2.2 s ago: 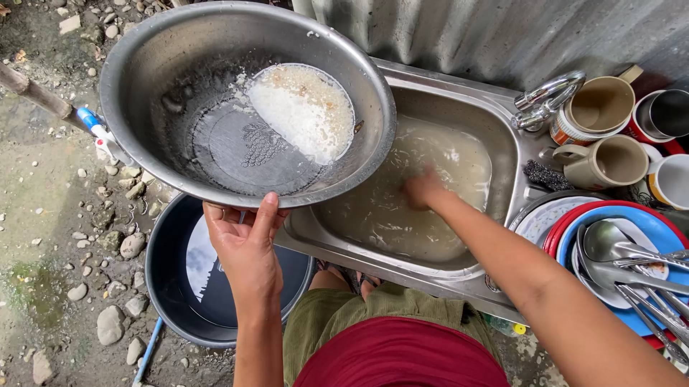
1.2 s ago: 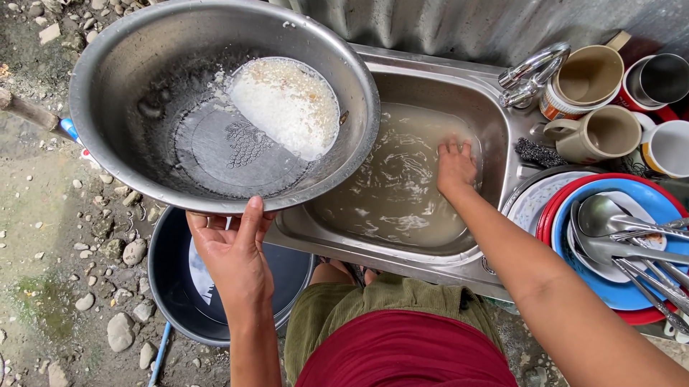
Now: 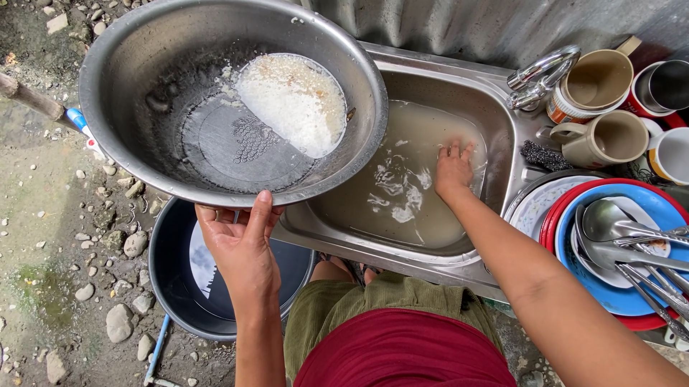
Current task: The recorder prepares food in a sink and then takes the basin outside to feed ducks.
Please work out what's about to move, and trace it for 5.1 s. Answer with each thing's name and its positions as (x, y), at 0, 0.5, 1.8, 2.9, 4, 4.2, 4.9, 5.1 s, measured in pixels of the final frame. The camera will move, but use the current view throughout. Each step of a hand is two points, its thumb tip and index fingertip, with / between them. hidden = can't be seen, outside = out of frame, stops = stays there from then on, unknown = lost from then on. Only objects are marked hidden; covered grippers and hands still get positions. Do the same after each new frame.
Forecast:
left hand: (266, 195)/(225, 178) (267, 196)/(227, 179) (261, 194)/(217, 174) (271, 193)/(233, 179) (275, 195)/(243, 183) (275, 194)/(240, 180) stops
right hand: (446, 181)/(445, 147) (445, 180)/(447, 145) (376, 202)/(365, 207) (397, 182)/(396, 164) (399, 180)/(391, 170) (404, 180)/(397, 166) (399, 180)/(398, 172) (395, 180)/(397, 173)

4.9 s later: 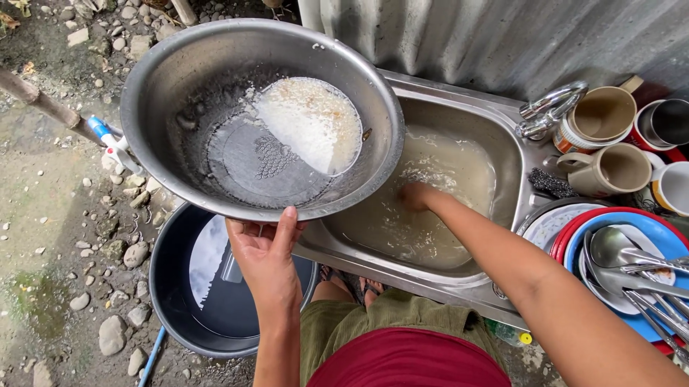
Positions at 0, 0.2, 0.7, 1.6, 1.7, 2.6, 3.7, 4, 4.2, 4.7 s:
right hand: (403, 201)/(402, 194) (399, 201)/(401, 194) (411, 199)/(406, 193) (402, 197)/(397, 181) (402, 198)/(396, 183) (402, 200)/(403, 194) (399, 204)/(398, 201) (397, 200)/(398, 197) (395, 194)/(392, 190) (405, 205)/(405, 200)

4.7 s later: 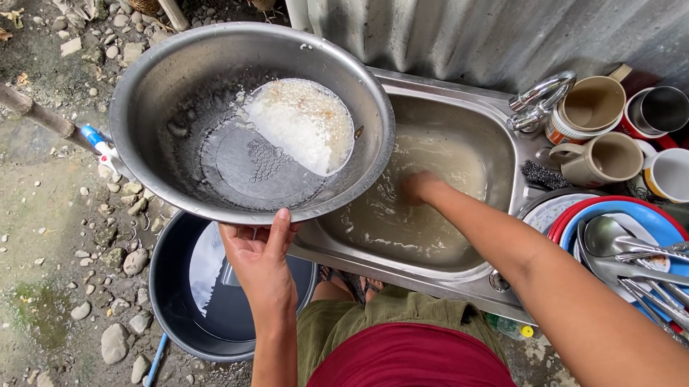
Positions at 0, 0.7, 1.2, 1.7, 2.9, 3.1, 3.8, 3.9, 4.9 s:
right hand: (403, 207)/(403, 201) (407, 199)/(406, 194) (407, 205)/(393, 188) (398, 203)/(392, 194) (406, 196)/(400, 189) (403, 200)/(396, 190) (407, 200)/(401, 188) (405, 199)/(401, 186) (400, 202)/(395, 188)

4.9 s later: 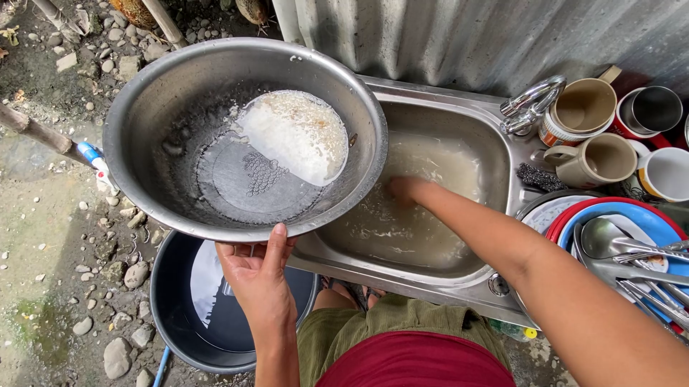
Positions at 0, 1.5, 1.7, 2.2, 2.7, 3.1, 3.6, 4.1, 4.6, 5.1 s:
right hand: (400, 209)/(394, 194) (435, 138)/(415, 131) (460, 159)/(452, 149) (459, 195)/(457, 182) stops

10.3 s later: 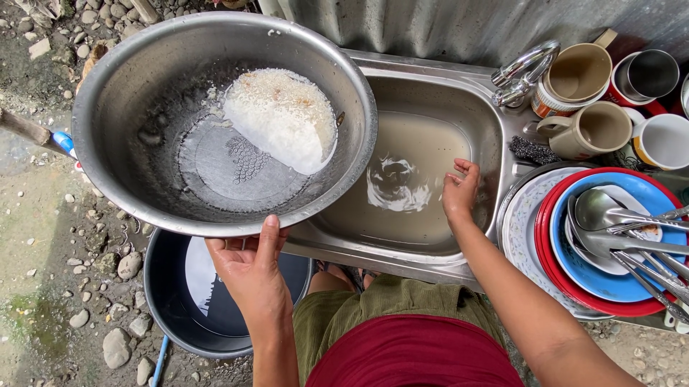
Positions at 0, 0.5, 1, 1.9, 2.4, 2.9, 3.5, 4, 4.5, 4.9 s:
right hand: (448, 177)/(459, 161) (448, 177)/(458, 161) (447, 177)/(457, 161) (447, 177)/(456, 161) (395, 189)/(396, 170) (390, 191)/(384, 186) (386, 194)/(379, 177) stops

